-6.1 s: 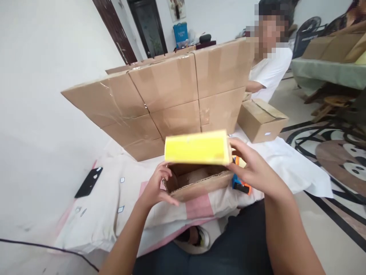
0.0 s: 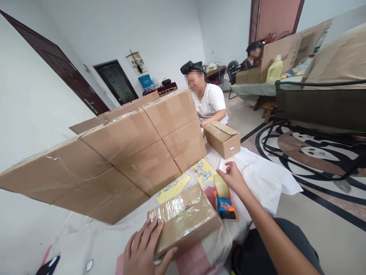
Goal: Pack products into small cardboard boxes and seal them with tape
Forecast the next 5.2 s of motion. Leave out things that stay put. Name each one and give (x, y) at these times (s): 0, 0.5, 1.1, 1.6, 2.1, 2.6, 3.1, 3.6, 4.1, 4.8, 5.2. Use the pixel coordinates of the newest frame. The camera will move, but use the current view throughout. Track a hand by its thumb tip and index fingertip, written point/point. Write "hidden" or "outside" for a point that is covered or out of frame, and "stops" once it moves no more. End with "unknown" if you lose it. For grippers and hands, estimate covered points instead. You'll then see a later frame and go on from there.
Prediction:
small cardboard box: (183, 219) (185, 217) (187, 220) (187, 220) (164, 243) (154, 248) (154, 242) (148, 258) stops
orange and blue tape dispenser: (224, 199) (229, 205) (225, 212) (220, 214) (210, 242) outside outside outside outside (205, 239) (200, 248)
left hand: (169, 243)/(162, 221) (172, 239)/(169, 214) (176, 237)/(173, 213) (182, 241)/(172, 214) (145, 262)/(147, 232) (143, 263)/(142, 235) (145, 257)/(143, 233) (203, 234)/(203, 226) (213, 242)/(214, 246) (215, 263)/outside (210, 267)/(210, 272)
right hand: (217, 169)/(223, 165) (214, 198)/(213, 192) (213, 192)/(211, 190) (215, 184)/(215, 187) (208, 185)/(207, 186) (210, 206)/(210, 202) (203, 211)/(206, 208) (209, 205)/(208, 203) unknown

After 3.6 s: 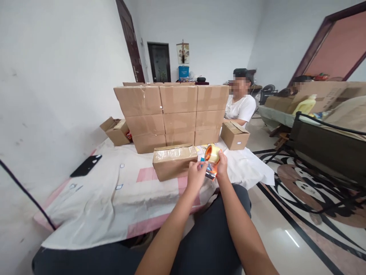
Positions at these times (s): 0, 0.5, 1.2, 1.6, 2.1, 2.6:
left hand: (208, 164)/(207, 163) (213, 167)/(212, 170) (208, 180)/(206, 187) (204, 181)/(203, 184) (209, 178)/(204, 184) (210, 180)/(204, 186)

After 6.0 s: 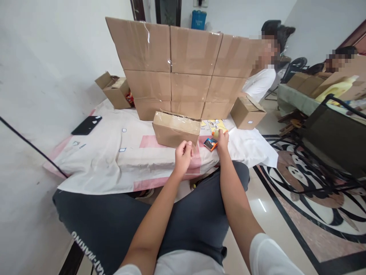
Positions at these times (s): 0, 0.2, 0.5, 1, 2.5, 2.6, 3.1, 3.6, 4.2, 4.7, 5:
strip of clear tape: (194, 153) (191, 148) (188, 143) (170, 146) (162, 119) (161, 120) hidden hidden hidden hidden hidden
left hand: (191, 141)/(190, 152) (185, 140)/(186, 150) (178, 141)/(180, 150) (161, 139)/(164, 144) (162, 132)/(162, 118) (162, 131)/(161, 117) (163, 132)/(163, 121) (163, 132)/(161, 118) (159, 133)/(162, 121) (164, 133)/(169, 121) (161, 134)/(167, 121)
right hand: (219, 128)/(221, 132) (224, 128)/(231, 134) (195, 136)/(198, 137) (176, 144)/(179, 148) (161, 114)/(165, 116) (160, 113)/(164, 116) (160, 100)/(165, 105) (165, 114)/(170, 118) (220, 107)/(224, 111) unknown

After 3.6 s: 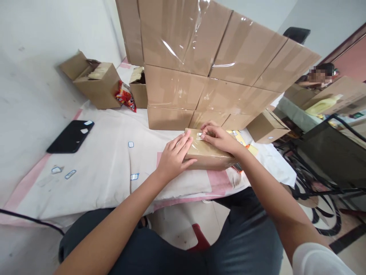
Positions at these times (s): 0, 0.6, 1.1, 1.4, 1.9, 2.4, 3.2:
small cardboard box: (208, 151) (211, 148) (204, 149) (199, 149) (198, 147) (199, 149) (196, 148)
small white label sticker: hidden hidden hidden hidden (248, 131) (239, 146) (226, 146)
left hand: (197, 160)/(195, 140) (192, 159)/(199, 146) (194, 158)/(204, 144) (190, 159)/(201, 144) (188, 159)/(198, 143) stops
right hand: (201, 136)/(205, 139) (255, 125)/(258, 130) unknown

